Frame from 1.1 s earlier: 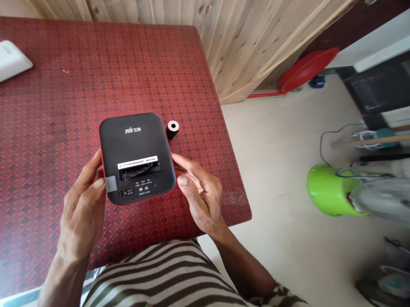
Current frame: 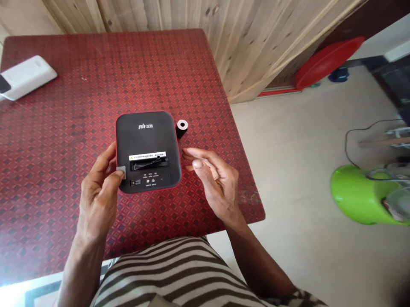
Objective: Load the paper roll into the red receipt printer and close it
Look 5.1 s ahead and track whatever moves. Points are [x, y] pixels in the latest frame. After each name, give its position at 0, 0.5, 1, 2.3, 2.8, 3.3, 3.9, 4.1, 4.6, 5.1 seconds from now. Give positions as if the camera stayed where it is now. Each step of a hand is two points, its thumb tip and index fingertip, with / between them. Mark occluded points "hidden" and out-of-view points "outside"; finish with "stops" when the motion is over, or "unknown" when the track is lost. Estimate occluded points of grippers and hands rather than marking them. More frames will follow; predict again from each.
red and black receipt printer: [148, 152] [147, 156] [142, 148] [144, 147] [144, 145] [141, 146] [141, 146] [141, 146] [145, 153] [145, 153]
dark paper roll with white end: [182, 128] [182, 128] [182, 128] [182, 128] [179, 140] [142, 148] [142, 148] [143, 149] hidden hidden
dark paper roll with white end: hidden [147, 150] [141, 150] [182, 164] stops
left hand: [125, 167]/[120, 142] [126, 166]/[119, 143] [132, 178]/[117, 144] [139, 179]/[116, 143] [143, 182]/[118, 144] [143, 182]/[116, 146] [89, 151]/[99, 131] [76, 83]/[96, 97] [121, 152]/[111, 131] [126, 157]/[120, 133]
right hand: [192, 162]/[186, 152] [208, 153]/[199, 148] [140, 143]/[139, 147] [193, 148]/[191, 136] [169, 152]/[157, 128] [148, 143]/[145, 147] [142, 171]/[136, 166] [150, 171]/[143, 173] [152, 180]/[147, 179] [158, 175]/[147, 176]

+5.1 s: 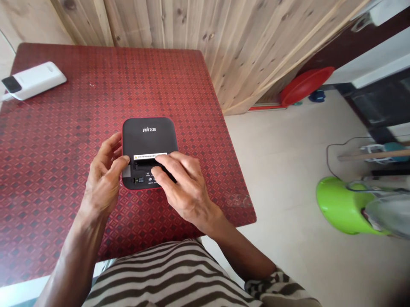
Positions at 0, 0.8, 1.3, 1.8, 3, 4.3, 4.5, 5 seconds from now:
dark paper roll with white end: hidden hidden hidden [149, 149] [184, 132] hidden hidden [180, 138]
dark paper roll with white end: [182, 165] [182, 165] [182, 165] [182, 165] [182, 165] [145, 148] [145, 149] [146, 151]
left hand: [132, 155]/[126, 133] [126, 170]/[124, 151] [130, 168]/[124, 148] unknown
right hand: [161, 172]/[151, 174] [198, 166]/[191, 159] [200, 159]/[194, 154] [165, 151]/[156, 149] [178, 136]/[183, 132] [147, 144]/[141, 148] [144, 145]/[143, 151] [146, 145]/[145, 151]

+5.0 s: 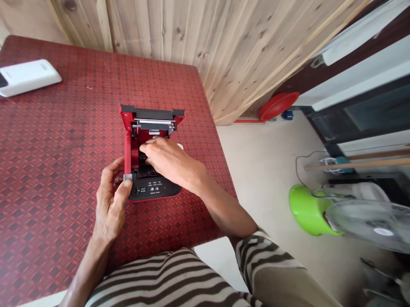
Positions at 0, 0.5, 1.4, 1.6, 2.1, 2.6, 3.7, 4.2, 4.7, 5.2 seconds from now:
dark paper roll with white end: [180, 147] [180, 147] [180, 147] [180, 147] [180, 147] [180, 147] [180, 147] [180, 147] [180, 147] [203, 148]
dark paper roll with white end: [145, 159] [151, 157] hidden hidden hidden hidden [158, 157] [187, 179] stops
right hand: [146, 153]/[143, 158] [153, 182]/[150, 183] [160, 180]/[152, 182] [161, 180]/[152, 179] [190, 179]/[185, 168] [188, 175]/[182, 167] [155, 159]/[153, 154] [183, 185]/[184, 178] [185, 161]/[183, 150] [194, 165]/[188, 145]

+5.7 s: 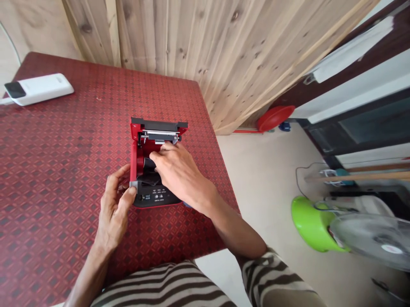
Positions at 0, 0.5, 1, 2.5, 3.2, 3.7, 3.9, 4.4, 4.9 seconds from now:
dark paper roll with white end: [151, 164] [152, 163] [157, 167] hidden [158, 166] [148, 165] [148, 165] [162, 172] [187, 151]
right hand: [157, 162]/[152, 165] [149, 181]/[145, 180] [162, 187]/[154, 189] [203, 175]/[198, 174] [203, 172]/[198, 171] [146, 154]/[140, 157] [146, 154]/[142, 160] [158, 171]/[155, 166] [183, 154]/[186, 149]

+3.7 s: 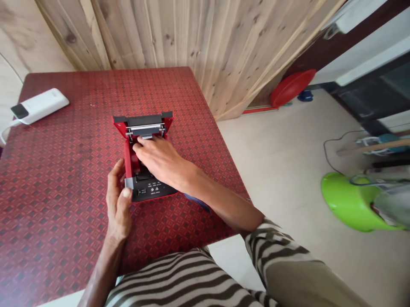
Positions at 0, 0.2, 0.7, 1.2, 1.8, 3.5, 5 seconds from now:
dark paper roll with white end: [145, 162] [145, 162] [153, 166] [182, 143] [177, 148] stops
dark paper roll with white end: [184, 179] [184, 179] [184, 179] [184, 179] [184, 179] [149, 163] hidden
left hand: [129, 186]/[125, 159] [141, 188]/[126, 160] [143, 185]/[128, 160] [142, 185]/[126, 160] [140, 185]/[125, 159] [93, 110]/[104, 112] [129, 181]/[123, 163]
right hand: [140, 151]/[137, 155] [140, 151]/[139, 157] [149, 166]/[146, 161] [178, 146]/[182, 140] [189, 178]/[184, 168] [153, 182]/[151, 183] [187, 180]/[182, 175]

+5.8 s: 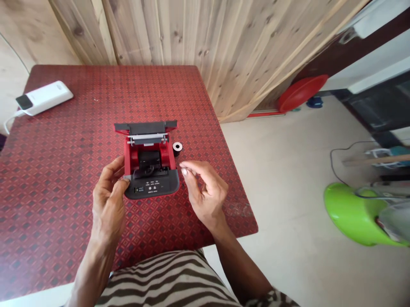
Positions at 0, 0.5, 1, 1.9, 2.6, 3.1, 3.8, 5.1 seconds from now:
dark paper roll with white end: [177, 148] [177, 148] [177, 148] [177, 148] [166, 155] [145, 157] [144, 156] hidden
dark paper roll with white end: [149, 159] [143, 158] [160, 165] [181, 180] hidden hidden hidden hidden
right hand: [187, 171]/[180, 167] [142, 152]/[139, 156] [156, 173]/[151, 164] [186, 159]/[186, 149] [168, 165]/[164, 152] [152, 155]/[149, 159] [154, 176]/[134, 174] [164, 183]/[153, 185]

